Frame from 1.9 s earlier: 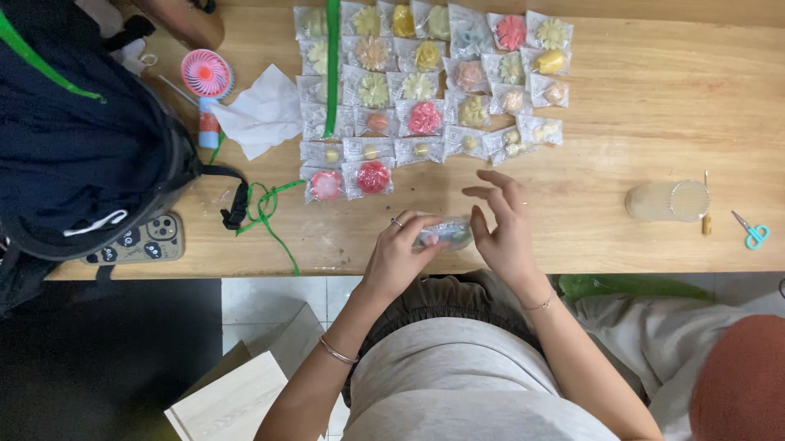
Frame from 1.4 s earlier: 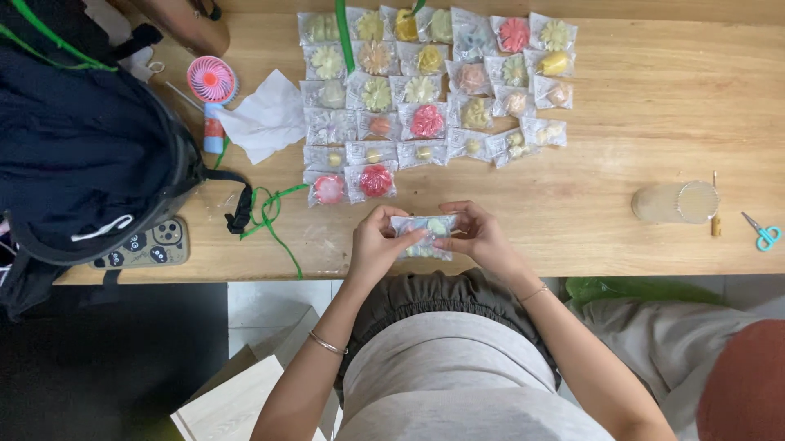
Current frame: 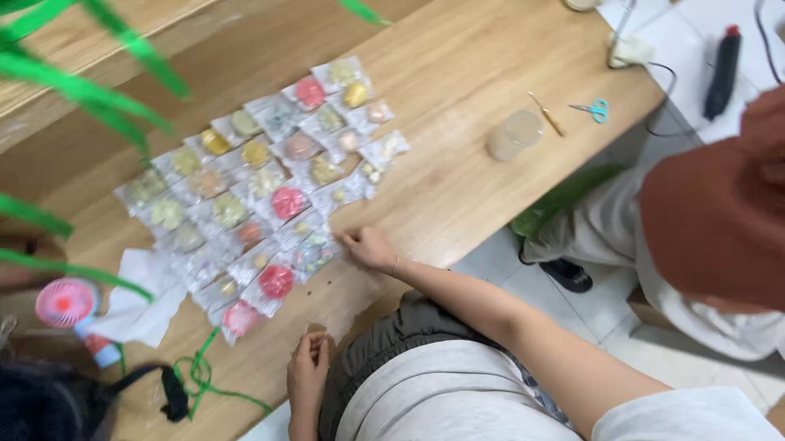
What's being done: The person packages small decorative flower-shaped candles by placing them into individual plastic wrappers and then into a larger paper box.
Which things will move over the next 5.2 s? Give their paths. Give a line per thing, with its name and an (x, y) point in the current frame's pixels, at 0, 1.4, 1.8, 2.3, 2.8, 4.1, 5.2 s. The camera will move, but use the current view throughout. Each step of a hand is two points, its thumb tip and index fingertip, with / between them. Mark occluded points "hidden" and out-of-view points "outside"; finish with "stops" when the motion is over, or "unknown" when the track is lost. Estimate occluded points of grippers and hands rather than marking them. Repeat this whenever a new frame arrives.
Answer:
clear plastic cup with wax scraps: (514, 135) (514, 135) (513, 147) (502, 202) (461, 205) (472, 195) (471, 193)
wooden-handled needle tool: (549, 118) (556, 113) (583, 105) (564, 126) (560, 80) (566, 64) (550, 93)
left hand: (324, 342)/(322, 337) (509, 199)/(457, 152) (526, 165)/(486, 142) (512, 226)/(482, 190) (469, 228)/(443, 195) (483, 209)/(442, 195) (483, 208)/(443, 192)
right hand: (341, 233)/(358, 249) (533, 156)/(543, 156) (559, 148)/(565, 149) (546, 166)/(553, 157) (548, 120)/(549, 116) (554, 99)/(555, 92) (546, 115)/(542, 109)

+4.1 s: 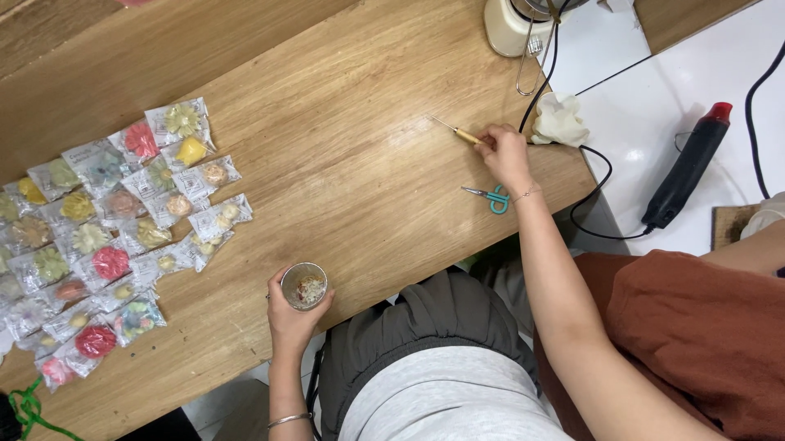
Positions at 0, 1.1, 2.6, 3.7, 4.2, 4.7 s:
wooden-handled needle tool: (461, 132) (438, 166) (412, 168) (445, 204) (416, 174) (416, 172)
right hand: (475, 150)/(479, 141) (461, 168)/(461, 159) (434, 174)/(431, 166) (464, 219)/(464, 212) (438, 181)/(435, 172) (439, 171)/(434, 163)

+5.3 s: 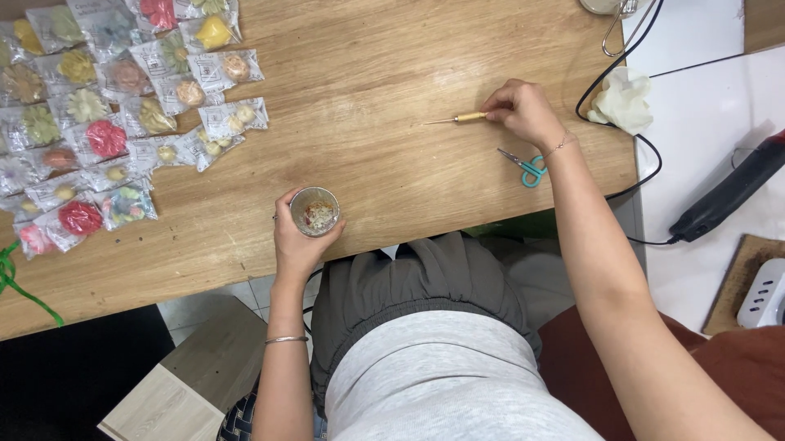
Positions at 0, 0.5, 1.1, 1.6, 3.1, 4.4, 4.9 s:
clear plastic cup with wax scraps: (314, 211) (314, 210) (315, 211) (315, 210) (318, 208) (451, 257) (457, 247)
wooden-handled needle tool: (461, 118) (454, 121) (454, 137) (484, 136) (466, 157) (482, 171) (487, 167)
left hand: (343, 222)/(300, 191) (344, 223)/(300, 191) (344, 223)/(300, 190) (345, 222)/(301, 191) (346, 221)/(302, 187) (467, 269)/(441, 238) (476, 255)/(440, 229)
right hand: (488, 118)/(484, 109) (481, 119)/(478, 110) (477, 131)/(472, 123) (509, 139)/(506, 130) (493, 148)/(485, 141) (506, 167)/(498, 158) (514, 167)/(505, 159)

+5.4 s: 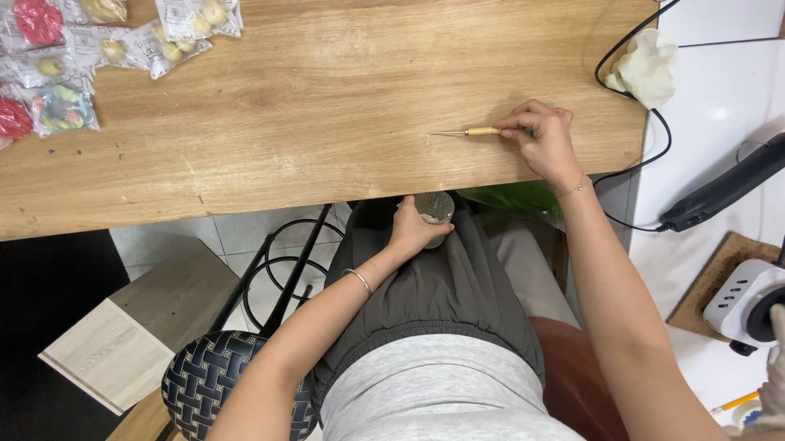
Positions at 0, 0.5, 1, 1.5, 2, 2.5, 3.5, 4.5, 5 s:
clear plastic cup with wax scraps: (432, 214) (431, 214) (432, 214) (432, 214) (432, 213) (430, 212) (418, 212) (407, 218) (413, 212)
wooden-handled needle tool: (473, 131) (469, 167) (469, 168) (468, 169) (467, 171) (461, 150) (443, 160) (465, 168) (457, 179)
left hand: (451, 226)/(418, 192) (449, 227)/(417, 192) (450, 227)/(419, 189) (450, 228)/(420, 192) (450, 227)/(421, 192) (449, 226)/(421, 194) (437, 224)/(405, 189) (424, 232)/(397, 198) (431, 224)/(399, 186)
right hand: (500, 135)/(496, 128) (497, 160)/(494, 157) (496, 165)/(490, 158) (498, 167)/(493, 160) (497, 167)/(491, 161) (494, 142)/(489, 134) (469, 148)/(463, 141) (496, 167)/(495, 159) (486, 178)/(484, 171)

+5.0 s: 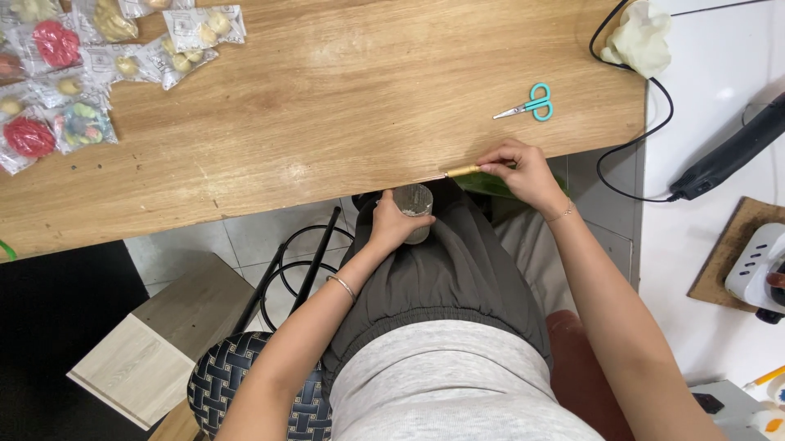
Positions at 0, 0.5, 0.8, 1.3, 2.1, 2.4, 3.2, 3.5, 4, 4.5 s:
clear plastic cup with wax scraps: (412, 208) (415, 209) (441, 205) (471, 201) (524, 184) (514, 88) (580, 59) stops
wooden-handled needle tool: (454, 173) (455, 181) (497, 183) (548, 160) (592, 154) (622, 115) (560, 118) (563, 129) (572, 157) (572, 157)
left hand: (431, 219)/(398, 184) (433, 223)/(403, 187) (451, 229)/(432, 184) (482, 222)/(462, 180) (526, 215)/(515, 160) (526, 124)/(508, 60) (548, 81)/outside (494, 132)/(482, 130) (367, 160)/(374, 149) (271, 236)/(274, 228)
right hand: (482, 170)/(479, 163) (482, 172)/(479, 166) (529, 179)/(525, 170) (581, 164)/(584, 158) (626, 166)/(629, 158) (624, 144)/(628, 134) (569, 138)/(572, 138) (617, 106)/(593, 126) unknown

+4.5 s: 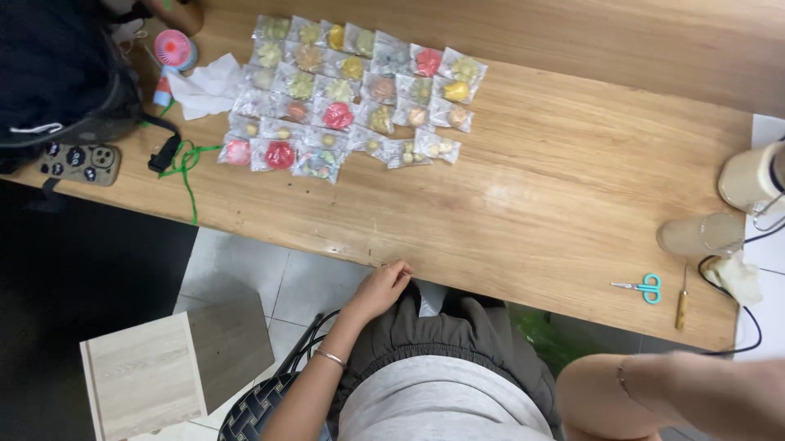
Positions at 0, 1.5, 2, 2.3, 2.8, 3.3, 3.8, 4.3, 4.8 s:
left hand: (409, 278)/(409, 273) (377, 312)/(368, 302) (371, 237)/(373, 219) (327, 168)/(346, 145) outside outside outside outside outside
right hand: outside/(768, 304) (447, 303)/(440, 291) (401, 248)/(396, 240) (374, 118)/(374, 90) outside outside outside outside outside

